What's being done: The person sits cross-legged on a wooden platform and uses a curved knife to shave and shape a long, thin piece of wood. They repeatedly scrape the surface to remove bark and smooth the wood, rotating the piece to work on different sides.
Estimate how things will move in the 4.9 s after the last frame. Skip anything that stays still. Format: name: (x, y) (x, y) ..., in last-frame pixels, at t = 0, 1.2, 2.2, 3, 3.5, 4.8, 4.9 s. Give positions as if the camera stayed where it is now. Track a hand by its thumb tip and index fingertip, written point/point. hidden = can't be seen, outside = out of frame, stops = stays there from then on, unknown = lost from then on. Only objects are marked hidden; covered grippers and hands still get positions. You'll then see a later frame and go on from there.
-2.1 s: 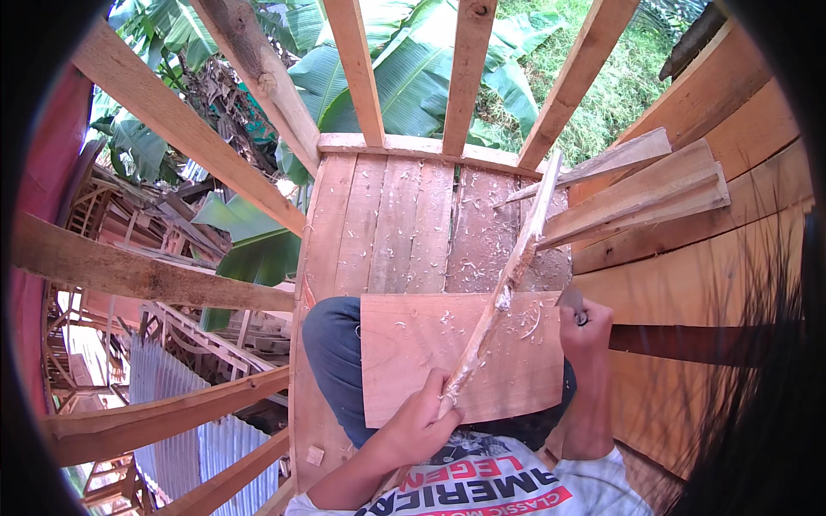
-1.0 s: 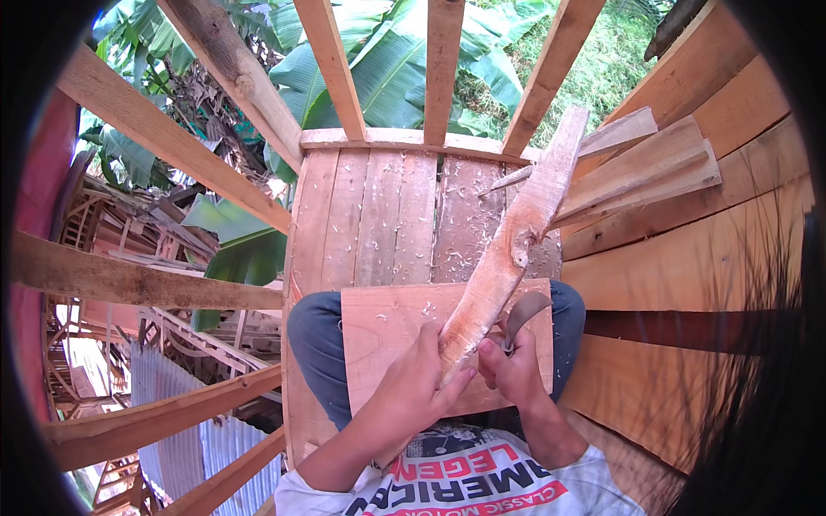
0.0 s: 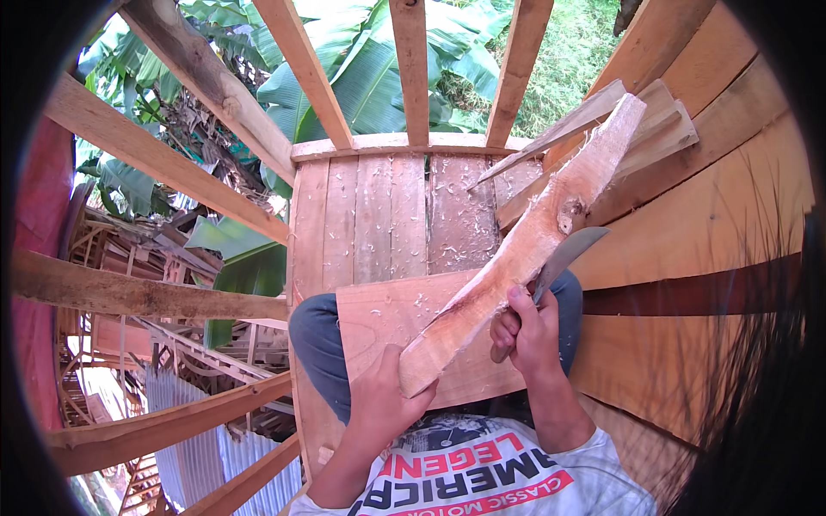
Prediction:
long knotted piece of wood: (527, 248) (539, 241) (502, 248) (526, 250) (508, 252) (492, 244) (494, 240)
curved knife: (549, 273) (505, 350) (528, 336) (509, 336) (502, 328) (512, 307) (510, 308)
left hand: (435, 382)/(406, 354) (469, 412)/(460, 375) (455, 423)/(453, 404) (472, 430)/(462, 425) (457, 424)/(454, 419) (446, 418)/(452, 414) (439, 418)/(445, 416)
right hand: (512, 281)/(514, 289) (492, 368)/(538, 345) (520, 347)/(545, 338) (497, 355)/(543, 333) (488, 343)/(537, 324) (502, 317)/(547, 314) (552, 280)/(559, 295)

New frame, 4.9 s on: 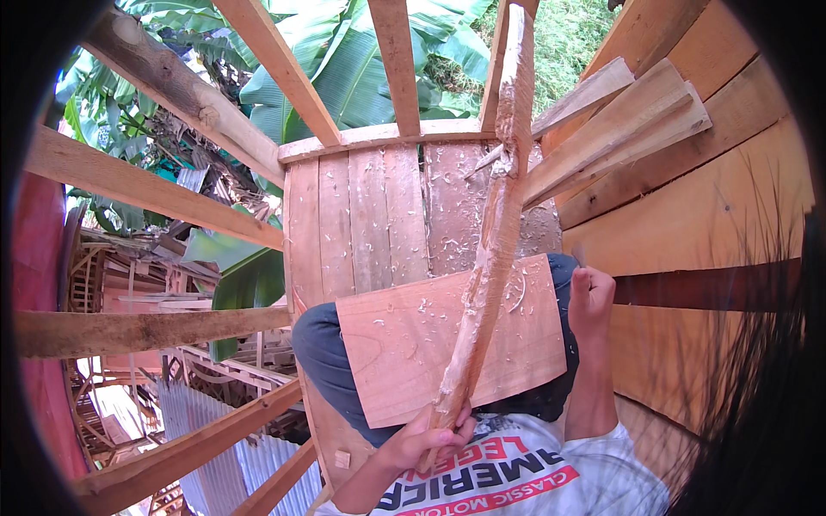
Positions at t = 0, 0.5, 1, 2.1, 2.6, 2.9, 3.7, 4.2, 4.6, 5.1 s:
long knotted piece of wood: (498, 239) (499, 252) (473, 249) (492, 244) (478, 239) (467, 225) (505, 231) (498, 244) (512, 240) (503, 238)
curved knife: (519, 308) (508, 314) (500, 331) (516, 296) (502, 308) (496, 318) (490, 333) (523, 317) (501, 323) (499, 322)
left hand: (451, 430)/(457, 424) (467, 409)/(476, 410) (448, 406)/(458, 407) (465, 410)/(473, 412) (461, 412)/(468, 407) (450, 403)/(462, 400) (452, 402)/(468, 404) (452, 400)/(469, 407) (456, 401)/(472, 409) (444, 399)/(467, 406)
right hand: (561, 278)/(568, 289) (495, 325)/(540, 309) (488, 347)/(520, 331) (503, 312)/(539, 299) (504, 319)/(516, 321) (502, 351)/(504, 365) (516, 355)/(526, 377) (539, 353)/(539, 367) (525, 352)/(525, 371) (522, 370)/(512, 367)

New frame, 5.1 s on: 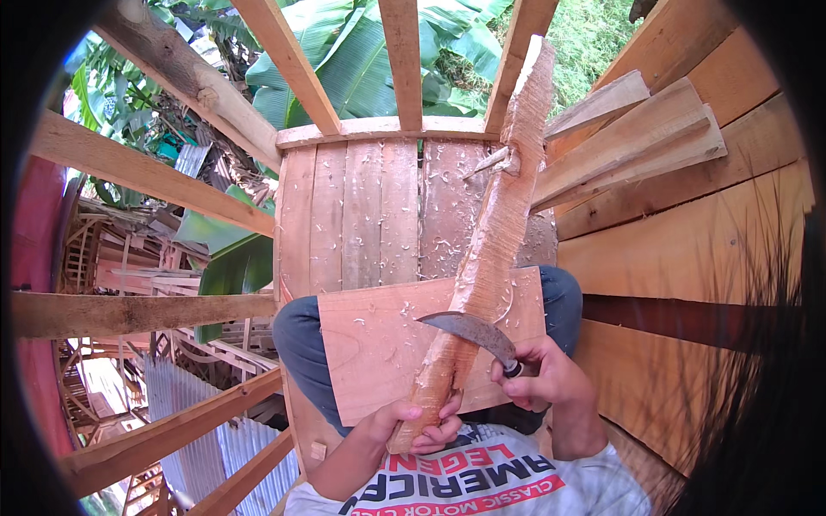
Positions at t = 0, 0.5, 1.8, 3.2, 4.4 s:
long knotted piece of wood: (494, 249) (462, 250) (455, 271) stops
curved knife: (483, 334) (488, 335) (449, 365) (455, 335) (466, 320)
left hand: (417, 410)/(442, 417) (395, 407)/(423, 411) (409, 431)/(421, 416) (415, 419)/(415, 404) (415, 415)/(413, 401)
right hand: (502, 385)/(493, 381) (500, 384)/(492, 381) (489, 371)/(480, 376) (476, 384)/(465, 385) (490, 346)/(483, 344)

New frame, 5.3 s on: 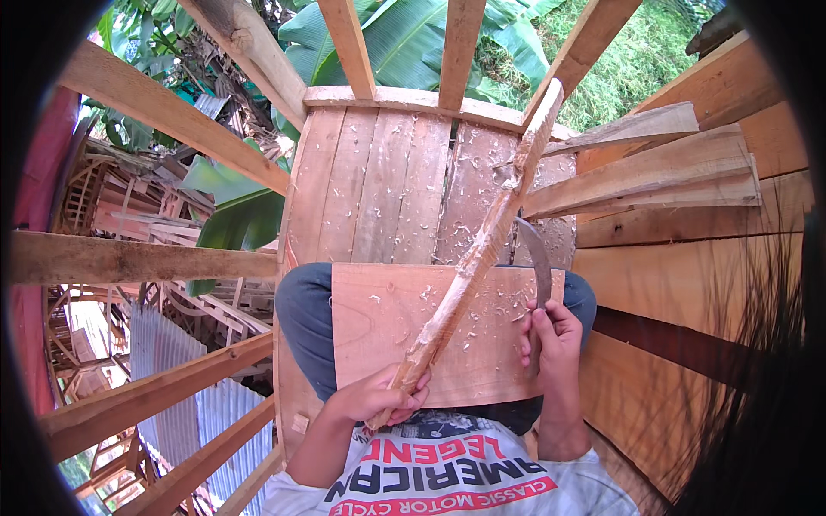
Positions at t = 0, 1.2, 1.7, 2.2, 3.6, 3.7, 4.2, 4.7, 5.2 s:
long knotted piece of wood: (480, 254) (498, 256) (497, 177) (509, 209) (515, 230) (515, 233) stops
curved knife: (541, 268) (579, 276) (513, 286) (474, 335) (484, 327) (484, 324) (487, 327) (486, 325) (503, 302)
left hand: (416, 405)/(416, 390) (422, 407)/(423, 390) (435, 366)/(424, 318) (434, 376)/(426, 332) (445, 372)/(424, 335) (442, 377)/(424, 336) (441, 379)/(424, 339) (434, 382)/(423, 343) (433, 383)/(425, 345)
right hand: (513, 330)/(506, 323) (556, 316)/(554, 308) (504, 342)/(518, 321) (498, 363)/(511, 348) (486, 337)/(517, 331) (487, 334)/(520, 326) (488, 336)/(526, 330) (486, 335)/(527, 329) (502, 309)/(542, 309)

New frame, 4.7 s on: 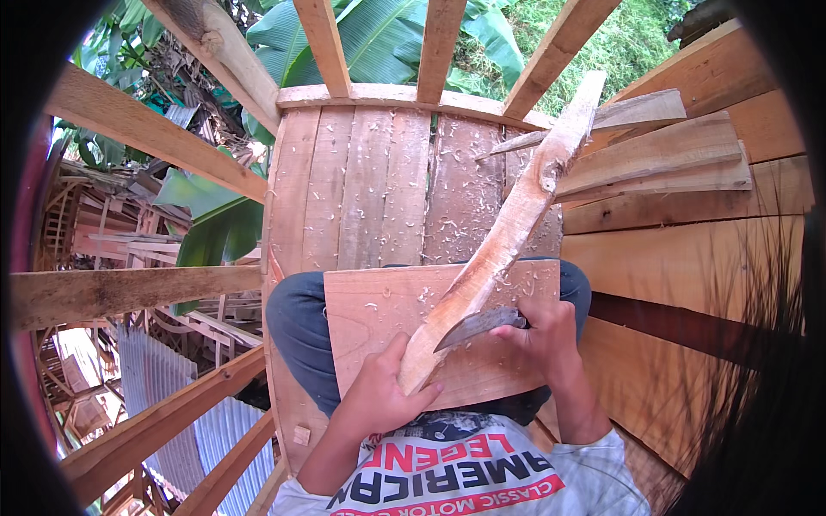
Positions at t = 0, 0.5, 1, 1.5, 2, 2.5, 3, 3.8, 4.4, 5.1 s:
long knotted piece of wood: (508, 235) (509, 231) (512, 245) (495, 213) (508, 218) (494, 220) (499, 218) (538, 268) (487, 292) (489, 288)
curved knife: (485, 321) (499, 296) (475, 320) (492, 291) (489, 301) (531, 263) (494, 298) (505, 288) (513, 280) (510, 307)
left hand: (440, 385)/(424, 346) (439, 385)/(426, 347) (438, 388)/(428, 348) (428, 384)/(424, 341) (422, 390)/(424, 347) (421, 389)/(421, 345) (422, 388)/(422, 346) (476, 424)/(444, 382) (370, 454)/(366, 449) (366, 474)/(363, 471)
right hand: (487, 332)/(526, 322) (500, 304)/(539, 300) (482, 324)/(519, 318) (492, 331)/(500, 326) (507, 348)/(495, 346) (518, 331)/(510, 323) (504, 349)/(495, 342) (497, 357)/(520, 287) (481, 361)/(485, 312) (472, 365)/(478, 317)

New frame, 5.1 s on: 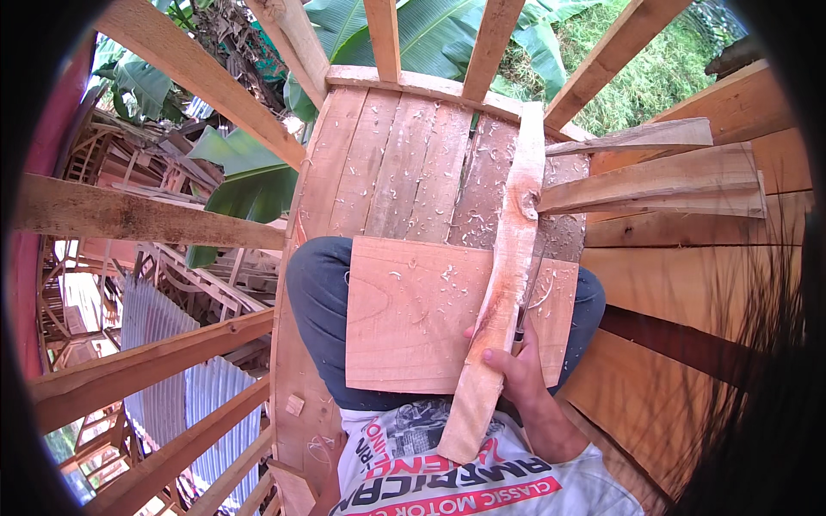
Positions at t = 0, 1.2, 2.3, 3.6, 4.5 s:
long knotted piece of wood: (508, 277) (519, 185) (525, 220) (507, 223) (509, 227)
curved knife: (527, 299) (480, 319) (515, 278) (490, 304) (491, 293)
left hand: (352, 457)/(350, 453) (443, 351)/(424, 309) (444, 360)/(419, 334) (447, 351)/(419, 330) (443, 358)/(426, 320)
right hand: (482, 350)/(493, 306) (483, 348)/(505, 331) (522, 291)/(554, 298) (496, 321)/(529, 323) (496, 310)/(530, 312)

